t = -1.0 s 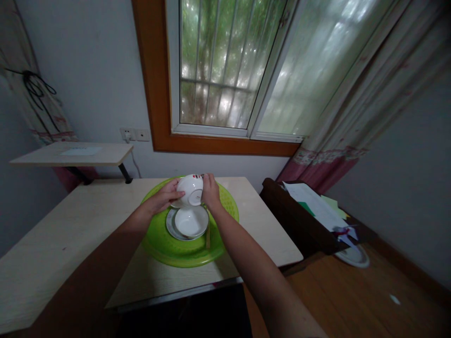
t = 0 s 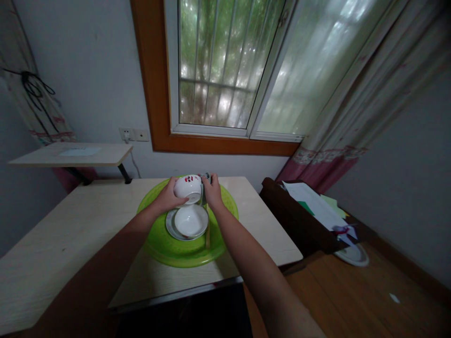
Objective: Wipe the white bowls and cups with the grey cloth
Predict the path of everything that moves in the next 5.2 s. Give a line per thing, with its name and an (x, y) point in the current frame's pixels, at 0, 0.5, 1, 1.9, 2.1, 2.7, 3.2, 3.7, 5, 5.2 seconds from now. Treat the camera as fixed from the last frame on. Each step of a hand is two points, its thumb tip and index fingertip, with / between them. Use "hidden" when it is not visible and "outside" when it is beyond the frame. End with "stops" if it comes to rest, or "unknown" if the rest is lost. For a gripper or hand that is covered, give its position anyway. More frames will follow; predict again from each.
white bowl with red markings: (188, 189) (188, 189) (188, 189) (183, 185) (183, 184) (179, 187) (183, 183) (181, 186) (184, 183) (187, 186)
grey cloth: (206, 181) (209, 189) (209, 185) (193, 184) (193, 184) (183, 187) (193, 187) (183, 187) (197, 190) (198, 187)
right hand: (204, 177)/(204, 176) (209, 177)/(210, 177) (210, 175)/(214, 174) (197, 180)/(192, 171) (195, 181)/(195, 169) (183, 191)/(177, 178) (196, 180)/(193, 170) (186, 189)/(179, 178) (202, 176)/(196, 173) (200, 178)/(194, 174)

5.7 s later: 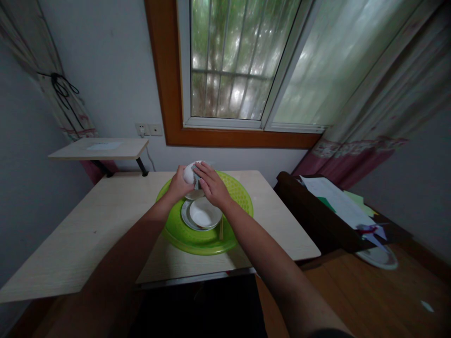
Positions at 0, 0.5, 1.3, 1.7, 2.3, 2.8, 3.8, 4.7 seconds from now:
grey cloth: (197, 176) (202, 175) (209, 175) (197, 174) (204, 175) (207, 174) (201, 173) (200, 173)

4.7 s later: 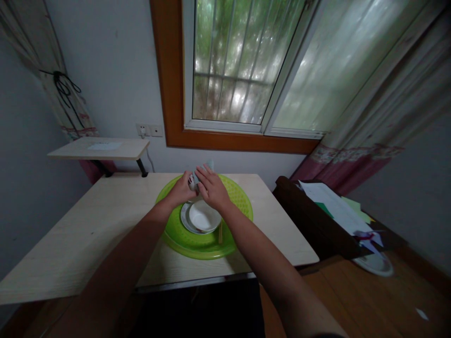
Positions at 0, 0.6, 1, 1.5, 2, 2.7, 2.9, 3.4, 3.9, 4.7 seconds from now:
grey cloth: (200, 177) (210, 176) (204, 175) (198, 178) (203, 177) (210, 182) (210, 177) (203, 175) (202, 177) (212, 179)
left hand: (198, 191)/(194, 180) (198, 190)/(192, 177) (198, 190)/(193, 177) (196, 188)/(190, 176) (197, 187)/(189, 175) (196, 186)/(187, 175) (198, 189)/(190, 177) (195, 186)/(187, 175) (198, 192)/(192, 179) (196, 185)/(187, 173)
right hand: (200, 185)/(195, 172) (213, 175)/(210, 164) (207, 179)/(203, 166) (202, 183)/(196, 171) (208, 180)/(203, 169) (215, 175)/(209, 171) (212, 177)/(208, 166) (207, 180)/(202, 167) (204, 183)/(199, 170) (207, 178)/(212, 165)

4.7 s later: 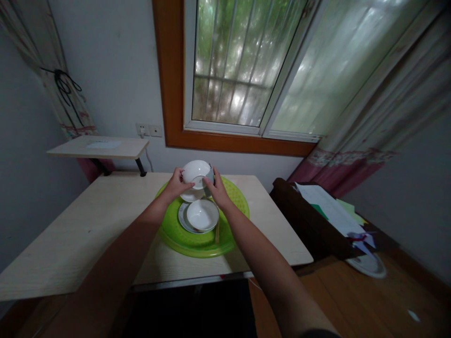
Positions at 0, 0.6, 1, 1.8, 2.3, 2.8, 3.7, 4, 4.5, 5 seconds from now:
grey cloth: (210, 179) (207, 177) (198, 178) (202, 177) (201, 176) (199, 179) (206, 177) (196, 175) (204, 178) (197, 177)
right hand: (205, 178)/(211, 165) (201, 185)/(206, 166) (197, 188)/(196, 171) (205, 180)/(202, 168) (205, 179)/(201, 167) (200, 183)/(197, 170) (209, 177)/(207, 167) (195, 187)/(189, 176) (207, 178)/(207, 164) (196, 186)/(194, 171)

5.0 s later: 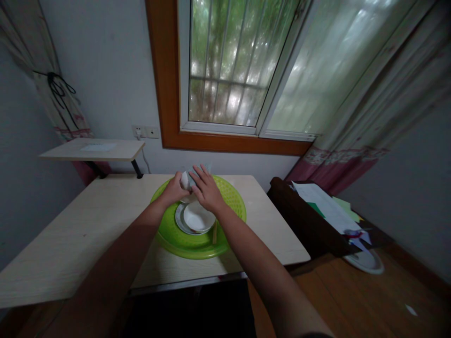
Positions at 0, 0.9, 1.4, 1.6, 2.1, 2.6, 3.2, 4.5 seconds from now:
white bowl with red markings: (187, 179) (193, 179) (187, 173) (189, 172) (192, 174) (193, 178) (186, 179) (187, 170)
grey cloth: (193, 178) (205, 173) (195, 175) (201, 180) (206, 182) (205, 178) (192, 176) (198, 178)
left hand: (192, 191)/(185, 180) (195, 191)/(186, 180) (190, 186)/(181, 175) (189, 183)/(178, 174) (191, 185)/(182, 175) (193, 189)/(187, 174) (190, 189)/(189, 176) (188, 180)/(177, 172)
right hand: (192, 187)/(190, 172) (206, 178)/(205, 165) (195, 185)/(193, 169) (200, 181)/(204, 166) (200, 181)/(210, 166) (200, 186)/(205, 167) (189, 190)/(187, 173) (199, 182)/(203, 165)

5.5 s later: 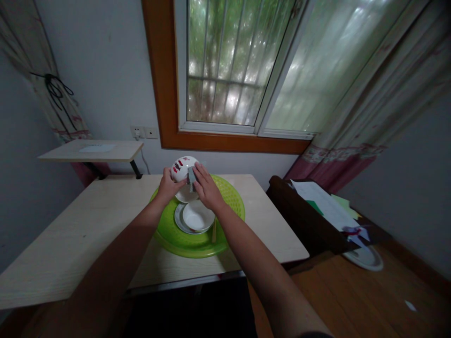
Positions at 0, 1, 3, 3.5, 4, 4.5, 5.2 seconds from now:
white bowl with red markings: (184, 170) (186, 171) (190, 174) (187, 177) (190, 174) (186, 174) (192, 178)
grey cloth: (192, 177) (191, 178) (204, 179) (192, 176) (204, 176) (189, 176) (203, 173)
left hand: (187, 181)/(176, 172) (189, 183)/(178, 174) (191, 185)/(180, 175) (191, 188)/(183, 177) (191, 185)/(180, 175) (190, 186)/(182, 177) (194, 190)/(185, 179)
right hand: (195, 183)/(193, 168) (195, 184)/(192, 169) (209, 175)/(204, 165) (196, 183)/(191, 170) (207, 176)/(204, 166) (193, 185)/(187, 172) (206, 177)/(204, 166)

